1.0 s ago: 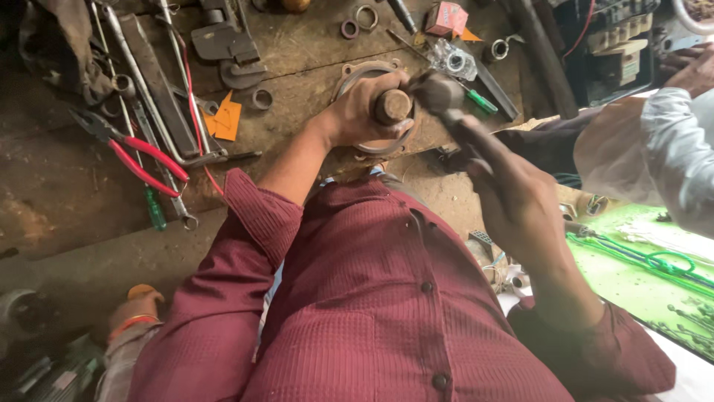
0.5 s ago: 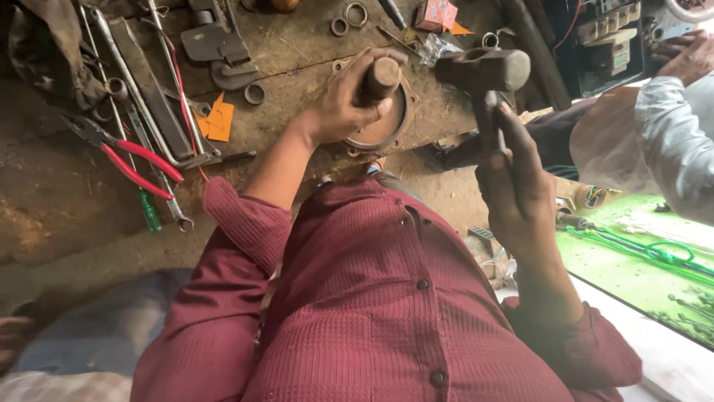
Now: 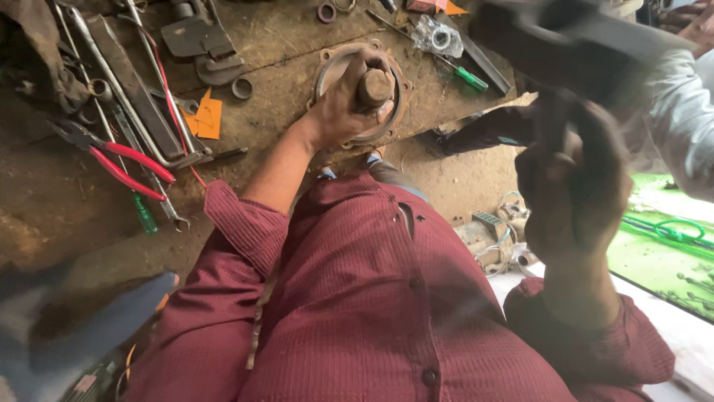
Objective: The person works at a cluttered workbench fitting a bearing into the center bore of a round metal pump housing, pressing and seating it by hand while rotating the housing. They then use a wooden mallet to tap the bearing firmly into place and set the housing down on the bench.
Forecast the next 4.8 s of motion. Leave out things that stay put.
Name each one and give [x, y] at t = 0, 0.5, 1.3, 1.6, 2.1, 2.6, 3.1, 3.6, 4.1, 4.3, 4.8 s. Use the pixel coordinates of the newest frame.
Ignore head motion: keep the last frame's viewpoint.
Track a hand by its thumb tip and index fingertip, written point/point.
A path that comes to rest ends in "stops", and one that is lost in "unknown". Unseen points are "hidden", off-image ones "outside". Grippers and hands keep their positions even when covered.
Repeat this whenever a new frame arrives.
metal hammer: [561, 95] [424, 110] [497, 67] [418, 93] [454, 85] [510, 65] [416, 104] [530, 22] outside outside [503, 10]
cylindrical wooden block: [375, 88] [373, 82] [366, 66] [369, 77] [338, 61] [365, 75] [360, 82] [167, 108] [190, 126] stops
round metal pump housing: [360, 95] [360, 95] [360, 95] [360, 95] [360, 95] [360, 95] [360, 95] [360, 95] [367, 81] [359, 80] [366, 93]
left hand: [385, 114]/[380, 53] [392, 115]/[366, 41] [394, 94]/[374, 50] [391, 107]/[377, 53] [373, 83]/[352, 43] [384, 106]/[364, 36] [375, 108]/[370, 58] [195, 96]/[144, 86] [343, 79]/[316, 64] [328, 65]/[312, 64] [381, 114]/[356, 104]
right hand: [533, 159]/[568, 102] [452, 151]/[448, 97] [518, 148]/[531, 91] [470, 138]/[475, 102] [475, 143]/[478, 93] [521, 136]/[536, 88] [448, 150]/[437, 104] [537, 71]/[546, 28] [514, 34]/outside [500, 28]/outside [457, 82]/[449, 60]

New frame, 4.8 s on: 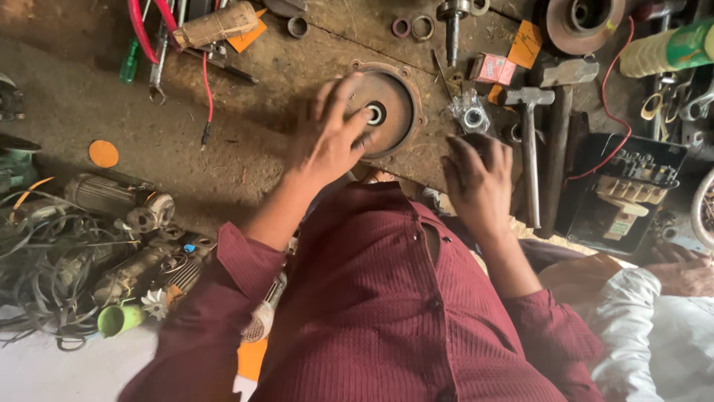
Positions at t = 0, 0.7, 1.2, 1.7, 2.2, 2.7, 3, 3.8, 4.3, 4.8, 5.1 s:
round metal pump housing: [375, 112] [375, 112] [375, 112] [372, 115] [366, 123] [365, 114] [362, 114] [365, 118] [368, 117] stops
left hand: [373, 139]/[361, 117] [363, 160]/[368, 117] [354, 157]/[365, 116] [387, 104]/[402, 83] [369, 107]/[391, 91] [364, 106]/[408, 82] [340, 148]/[366, 109] [338, 129]/[361, 117] [336, 123]/[361, 115] [359, 120]/[352, 64] [368, 107]/[368, 63]
right hand: [447, 160]/[452, 137] [415, 170]/[422, 149] [409, 163]/[419, 142] [376, 144]/[418, 107] [381, 142]/[415, 114] [381, 140]/[416, 112] [376, 143]/[415, 114] [381, 141]/[415, 113] [378, 142]/[414, 113] [461, 187]/[483, 168] [468, 190]/[483, 170]

